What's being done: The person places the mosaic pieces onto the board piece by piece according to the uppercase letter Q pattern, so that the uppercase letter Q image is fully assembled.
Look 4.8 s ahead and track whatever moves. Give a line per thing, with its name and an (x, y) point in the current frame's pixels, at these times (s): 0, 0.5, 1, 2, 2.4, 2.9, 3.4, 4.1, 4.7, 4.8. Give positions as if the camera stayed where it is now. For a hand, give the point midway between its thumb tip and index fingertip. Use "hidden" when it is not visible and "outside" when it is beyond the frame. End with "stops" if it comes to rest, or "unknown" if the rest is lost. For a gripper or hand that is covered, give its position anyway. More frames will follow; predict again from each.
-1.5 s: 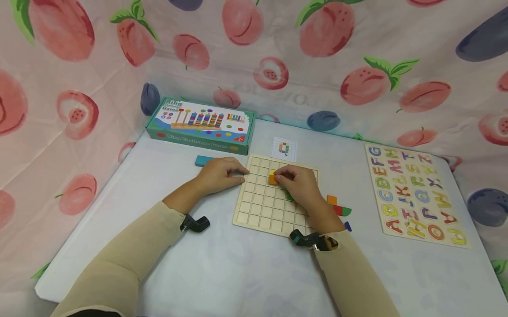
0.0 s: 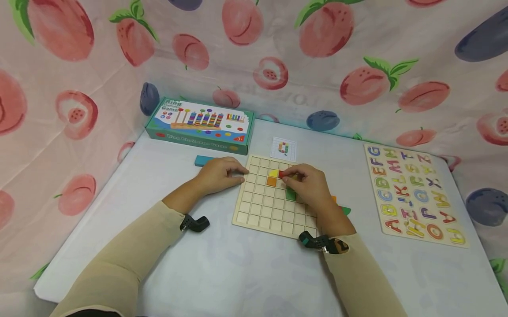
orange square tile: (334, 199) hidden hidden (331, 198) (331, 198) (332, 197) (318, 187) (286, 185) (276, 188) (274, 188)
right hand: (284, 176) (298, 179) (320, 186) (333, 198) (334, 196) (334, 192) (321, 183) (289, 180) (278, 183) (276, 183)

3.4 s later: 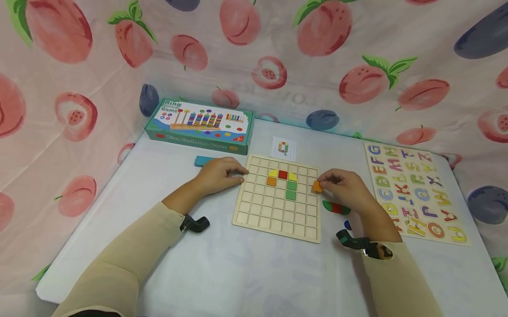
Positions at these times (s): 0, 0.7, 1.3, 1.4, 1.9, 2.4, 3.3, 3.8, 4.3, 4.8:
orange square tile: (318, 187) (286, 185) (275, 187) (274, 188) (270, 189) stops
right hand: (320, 182) (289, 180) (277, 182) (276, 183) (272, 185) (271, 188) (286, 188) (308, 193) (324, 197) (327, 203)

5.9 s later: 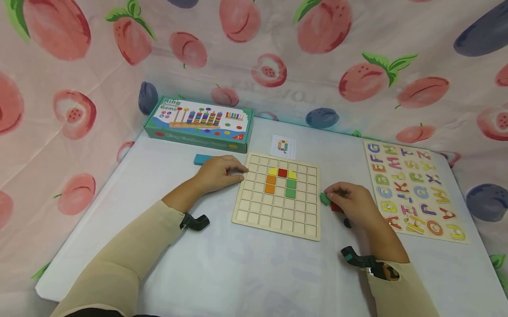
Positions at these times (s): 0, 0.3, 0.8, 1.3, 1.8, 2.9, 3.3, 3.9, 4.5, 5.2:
green quarter-circle tile: (325, 199) (317, 196) (296, 194) (274, 197) (269, 199) stops
right hand: (328, 193) (320, 192) (301, 190) (276, 192) (271, 193) (287, 192) (304, 193) (328, 196) (338, 203) (339, 203)

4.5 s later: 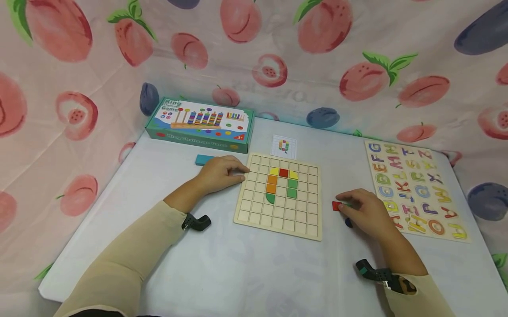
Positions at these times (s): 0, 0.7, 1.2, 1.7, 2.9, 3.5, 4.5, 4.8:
red square tile: (337, 206) (336, 204) (324, 200) (308, 196) (280, 200) stops
right hand: (340, 202) (340, 202) (329, 196) (313, 192) (283, 198) (282, 198) (325, 199) (340, 203)

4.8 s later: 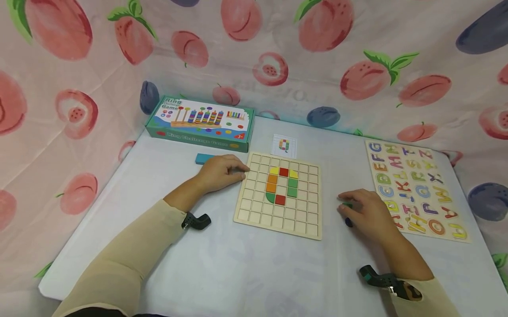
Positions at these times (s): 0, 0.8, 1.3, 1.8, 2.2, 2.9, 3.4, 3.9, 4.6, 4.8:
green quarter-circle tile: (348, 204) (346, 207) (336, 208) (314, 203) (297, 202) (290, 202) stops
right hand: (340, 202) (346, 207) (339, 204) (318, 200) (301, 199) (291, 199) (290, 199) (297, 199) (333, 209) (341, 212)

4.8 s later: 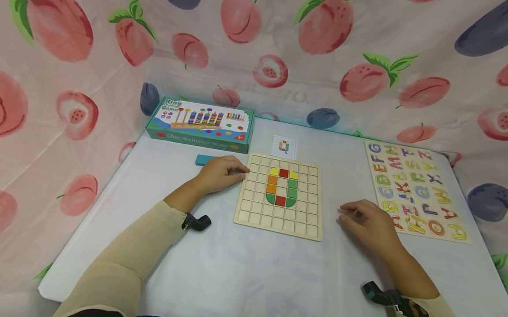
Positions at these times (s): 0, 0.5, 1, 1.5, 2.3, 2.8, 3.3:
small blue semicircle tile: hidden (348, 222) (349, 222) (335, 218) (300, 213) (289, 213) (288, 212)
right hand: (340, 213) (347, 222) (350, 224) (335, 219) (301, 217) (291, 217) (290, 216)

